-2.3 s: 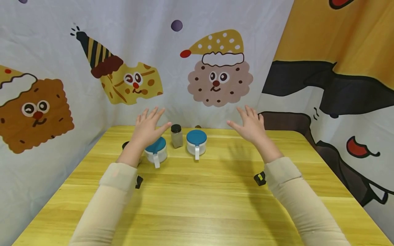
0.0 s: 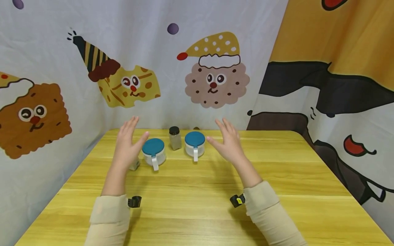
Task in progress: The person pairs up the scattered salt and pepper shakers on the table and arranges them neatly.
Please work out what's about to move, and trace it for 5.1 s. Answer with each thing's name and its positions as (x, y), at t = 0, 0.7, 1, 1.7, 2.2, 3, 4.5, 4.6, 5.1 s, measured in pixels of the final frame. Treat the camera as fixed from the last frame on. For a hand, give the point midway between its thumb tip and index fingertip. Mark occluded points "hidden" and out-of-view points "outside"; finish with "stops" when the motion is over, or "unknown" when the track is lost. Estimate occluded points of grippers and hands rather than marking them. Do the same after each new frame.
left hand: (144, 124) (132, 127) (127, 129) (121, 136) (120, 139) (122, 144) (124, 149) (125, 149) (131, 150)
right hand: (212, 127) (202, 132) (196, 134) (184, 138) (178, 140) (171, 145) (163, 149) stops

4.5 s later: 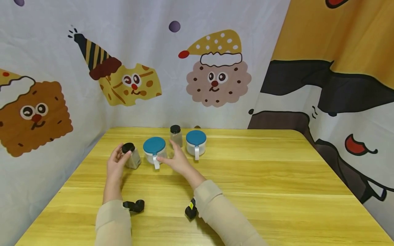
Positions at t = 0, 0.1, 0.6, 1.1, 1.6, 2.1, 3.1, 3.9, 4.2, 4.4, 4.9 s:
right hand: (164, 148) (164, 148) (163, 148) (161, 148) (160, 148) (160, 147) (158, 146) stops

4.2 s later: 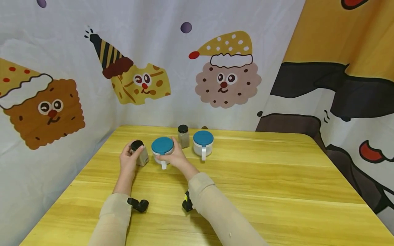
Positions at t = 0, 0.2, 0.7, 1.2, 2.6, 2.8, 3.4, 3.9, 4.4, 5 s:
white seasoning pot with blue lid and handle: (163, 151) (163, 151) (163, 151) (163, 152) (165, 154) (165, 153) (165, 153) (166, 152) (167, 152) (171, 152)
left hand: (140, 143) (140, 143) (139, 143) (140, 143) (140, 142) (139, 141) (141, 141) (142, 139) (144, 137) (148, 136)

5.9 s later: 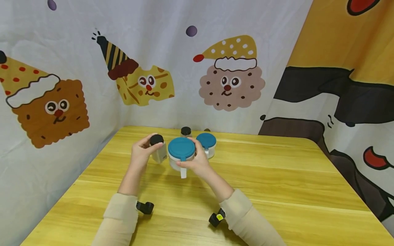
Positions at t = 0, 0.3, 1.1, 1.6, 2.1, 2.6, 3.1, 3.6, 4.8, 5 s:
white seasoning pot with blue lid and handle: (182, 154) (185, 154) (194, 155) (201, 156) (208, 156) (215, 156) (220, 156) (225, 158) (240, 163) (243, 165)
left hand: (160, 139) (162, 139) (171, 142) (176, 144) (182, 147) (188, 150) (193, 152) (198, 154) (213, 158) (215, 158)
right hand: (183, 149) (187, 149) (196, 150) (203, 152) (211, 152) (217, 152) (223, 152) (228, 154) (243, 159) (246, 161)

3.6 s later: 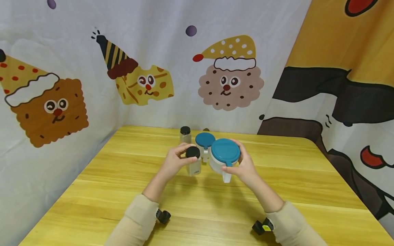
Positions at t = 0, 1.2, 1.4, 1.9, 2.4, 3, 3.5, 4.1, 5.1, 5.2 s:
white seasoning pot with blue lid and handle: (225, 157) (239, 162) (242, 164) (247, 165) (250, 167) (254, 168) (258, 169) (265, 170) (277, 173) (278, 174)
left hand: (198, 153) (213, 157) (214, 157) (220, 158) (225, 158) (230, 157) (237, 157) (245, 160) (253, 162) (253, 162)
right hand: (227, 153) (242, 158) (245, 160) (251, 162) (254, 164) (258, 164) (262, 165) (269, 166) (281, 169) (282, 170)

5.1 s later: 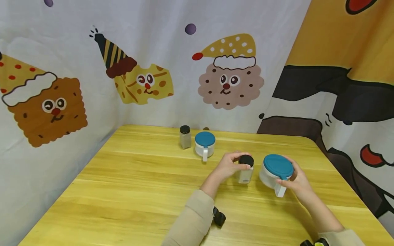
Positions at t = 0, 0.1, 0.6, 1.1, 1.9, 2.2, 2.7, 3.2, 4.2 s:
left hand: (252, 161) (253, 161) (256, 163) (258, 164) stops

